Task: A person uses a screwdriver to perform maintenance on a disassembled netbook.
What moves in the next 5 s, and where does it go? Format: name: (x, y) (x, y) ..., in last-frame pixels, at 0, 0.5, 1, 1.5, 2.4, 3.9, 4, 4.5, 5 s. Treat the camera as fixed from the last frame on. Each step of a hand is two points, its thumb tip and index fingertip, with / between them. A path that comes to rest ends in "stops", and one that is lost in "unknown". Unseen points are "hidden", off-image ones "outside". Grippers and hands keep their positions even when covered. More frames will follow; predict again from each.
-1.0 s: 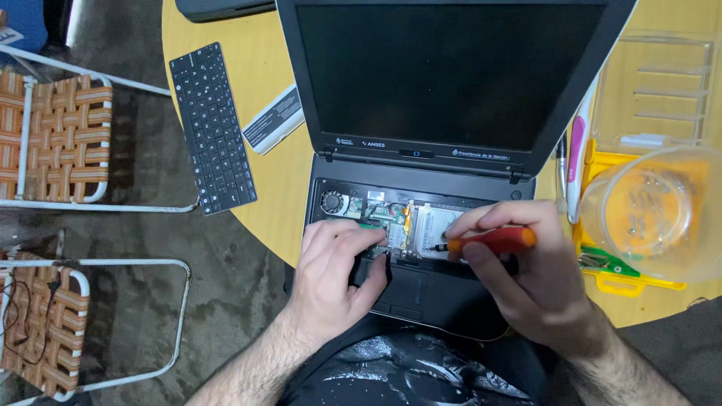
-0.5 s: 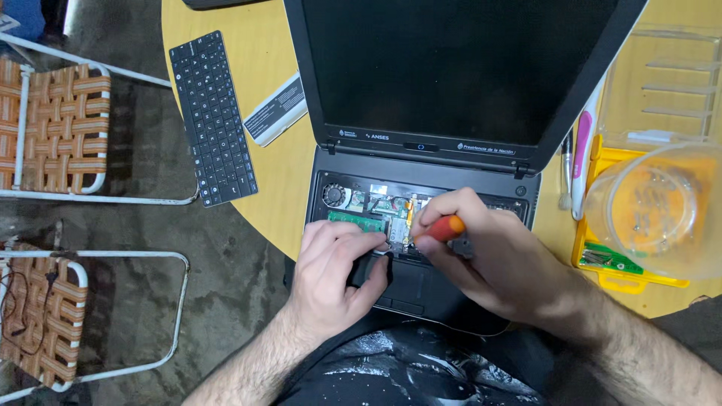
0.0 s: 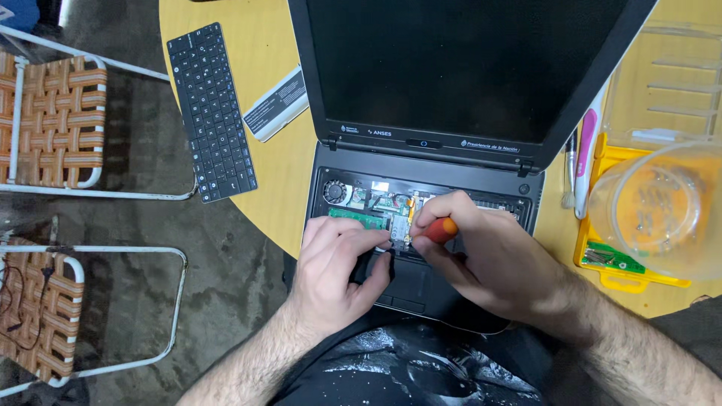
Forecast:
red and orange screwdriver: (437, 231) (435, 234) (429, 239) (439, 230) (479, 223) (486, 252) (486, 254) (479, 231) (472, 208)
left hand: (385, 248)/(383, 236) (384, 247)/(382, 236) (383, 250)/(382, 237) (385, 252)/(385, 237) (413, 252)/(414, 244) (407, 245)/(404, 252) (407, 245)/(404, 251) (399, 248)/(394, 239) (407, 257)/(400, 238)
right hand: (419, 248)/(422, 222) (417, 254)/(418, 224) (413, 256)/(412, 230) (420, 248)/(424, 216) (467, 228)/(477, 207) (456, 274)/(498, 236) (456, 275)/(499, 239) (448, 251)/(479, 216) (456, 217)/(471, 191)

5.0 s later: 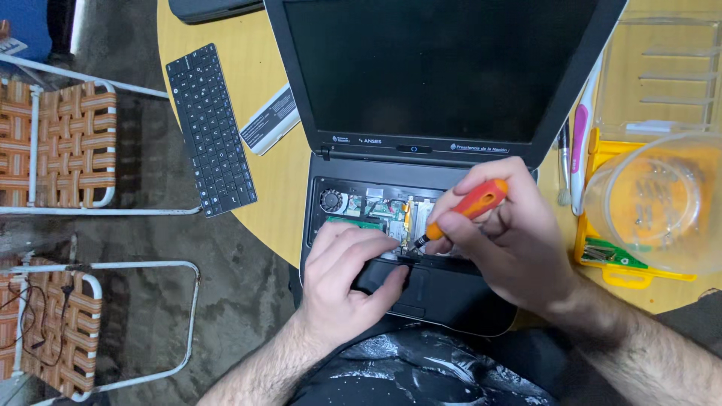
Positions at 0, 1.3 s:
red and orange screwdriver: (463, 211) (495, 251)
left hand: (402, 262)/(393, 244) (423, 265)/(418, 267)
right hand: (446, 220)/(461, 194) (467, 257)/(490, 234)

